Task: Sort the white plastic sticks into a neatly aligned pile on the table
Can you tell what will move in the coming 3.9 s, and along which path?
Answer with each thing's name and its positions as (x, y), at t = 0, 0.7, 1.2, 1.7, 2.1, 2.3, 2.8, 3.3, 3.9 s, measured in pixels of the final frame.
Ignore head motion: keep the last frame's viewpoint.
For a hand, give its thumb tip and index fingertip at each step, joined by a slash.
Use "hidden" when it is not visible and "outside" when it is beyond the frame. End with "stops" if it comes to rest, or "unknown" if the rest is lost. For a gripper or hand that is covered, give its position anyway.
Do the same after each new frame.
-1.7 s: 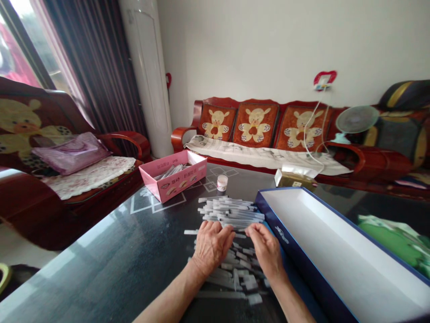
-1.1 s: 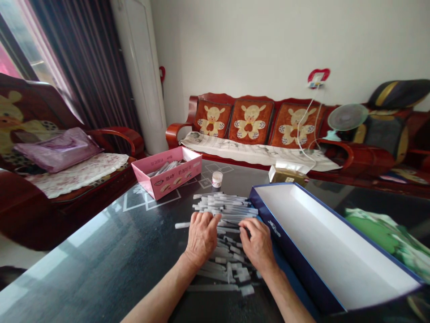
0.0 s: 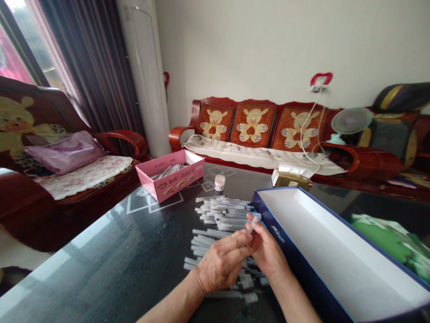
white plastic stick: (247, 230) (226, 229) (227, 230) (233, 233) (236, 233) (238, 235) (240, 235) (240, 230) (224, 232)
left hand: (238, 256)/(254, 253) (227, 234)/(233, 227) (225, 234)/(232, 224) (228, 238)/(236, 228) (237, 235)/(238, 244) (237, 238)/(239, 241) (241, 237)/(241, 246) (237, 236)/(237, 238) (217, 226)/(220, 223)
right hand: (254, 222)/(251, 217) (236, 227)/(234, 225) (238, 227)/(235, 225) (243, 224)/(239, 222) (247, 225)/(241, 220) (244, 224)/(240, 222) (246, 224)/(243, 224) (259, 219)/(253, 216) (244, 232)/(238, 230)

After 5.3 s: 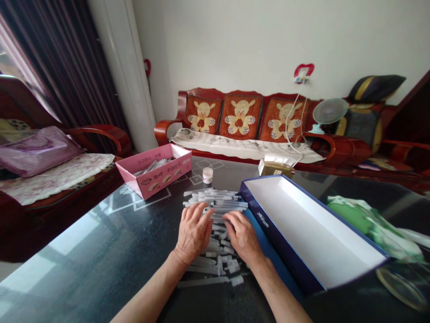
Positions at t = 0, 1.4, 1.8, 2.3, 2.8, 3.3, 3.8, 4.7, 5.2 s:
left hand: (209, 221)/(214, 211) (218, 227)/(220, 225) (218, 227)/(218, 228) (217, 225)/(217, 227) (217, 225)/(216, 228) (216, 224)/(216, 227) (215, 225)/(215, 229) (213, 223)/(213, 222) (213, 224)/(216, 222)
right hand: (228, 222)/(220, 217) (226, 219)/(224, 230) (224, 220)/(223, 230) (223, 220)/(221, 225) (221, 220)/(217, 223) (221, 218)/(218, 223) (220, 218)/(219, 223) (225, 223)/(222, 220) (220, 221)/(218, 223)

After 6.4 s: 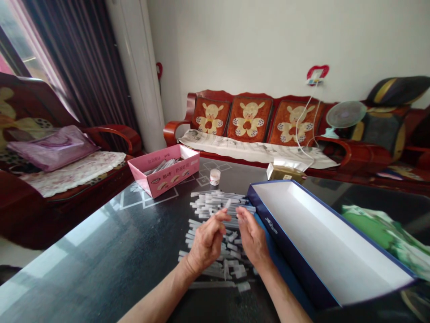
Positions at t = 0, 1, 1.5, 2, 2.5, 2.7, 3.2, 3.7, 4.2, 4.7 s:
white plastic stick: (216, 226) (225, 222) (228, 226) (230, 225) (232, 223) (232, 224) (233, 227) stops
left hand: (219, 229)/(226, 237) (224, 225)/(224, 221) (227, 225)/(224, 231) (229, 226)/(230, 231) (227, 231)/(227, 231) (226, 239)/(230, 234) (233, 227)/(232, 248) (235, 232)/(232, 239) (236, 231)/(238, 241) (236, 228)/(233, 242)
right hand: (241, 219)/(238, 208) (233, 219)/(231, 218) (235, 219)/(229, 216) (237, 217)/(233, 213) (235, 219)/(230, 215) (237, 220)/(231, 217) (238, 218)/(232, 216) (236, 218)/(234, 218) (238, 218)/(235, 221) (237, 216)/(232, 216)

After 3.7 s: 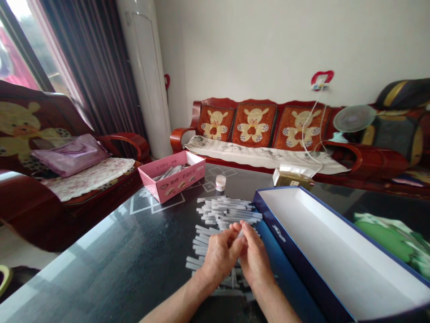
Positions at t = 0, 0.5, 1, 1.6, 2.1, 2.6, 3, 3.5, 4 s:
white plastic stick: (240, 236) (239, 235) (239, 234) (239, 233) (239, 233) (244, 236) (227, 228) (228, 229) hidden
left hand: (241, 238)/(239, 246) (242, 237)/(245, 248) (243, 234)/(240, 249) (243, 233)/(241, 251) (242, 233)/(242, 247) (243, 237)/(244, 254) (229, 231)/(232, 227) (219, 228)/(224, 225) (222, 229)/(221, 235)
right hand: (242, 224)/(240, 224) (244, 225)/(241, 227) (244, 223)/(239, 222) (243, 223)/(240, 226) (246, 221)/(238, 221) (262, 216)/(256, 218) (240, 235)/(235, 234) (261, 233)/(252, 230) (256, 238)/(250, 235)

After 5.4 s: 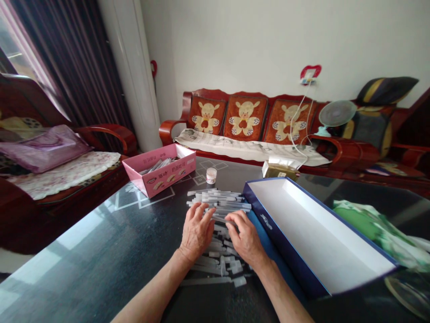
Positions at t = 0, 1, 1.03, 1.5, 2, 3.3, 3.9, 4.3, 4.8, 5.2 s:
left hand: (211, 220)/(216, 210) (217, 223)/(221, 216) (217, 224)/(221, 217) (224, 227)/(227, 227) (225, 229)/(225, 228) (225, 229)/(227, 224) (222, 226)/(224, 222) (221, 225)/(222, 224) stops
right hand: (230, 223)/(225, 221) (229, 220)/(227, 226) (230, 219)/(228, 227) (231, 220)/(231, 234) (231, 224)/(230, 235) (232, 225)/(230, 233) (230, 225)/(226, 223) (229, 223)/(226, 223) (227, 225)/(226, 217) (226, 225)/(224, 219)

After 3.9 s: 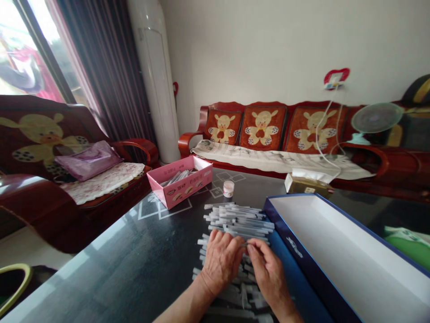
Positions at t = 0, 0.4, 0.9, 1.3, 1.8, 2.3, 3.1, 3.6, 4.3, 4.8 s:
white plastic stick: (235, 241) (232, 241) (229, 240) (228, 240) (229, 241) (228, 241) (227, 242) (227, 240) (228, 241) (220, 240)

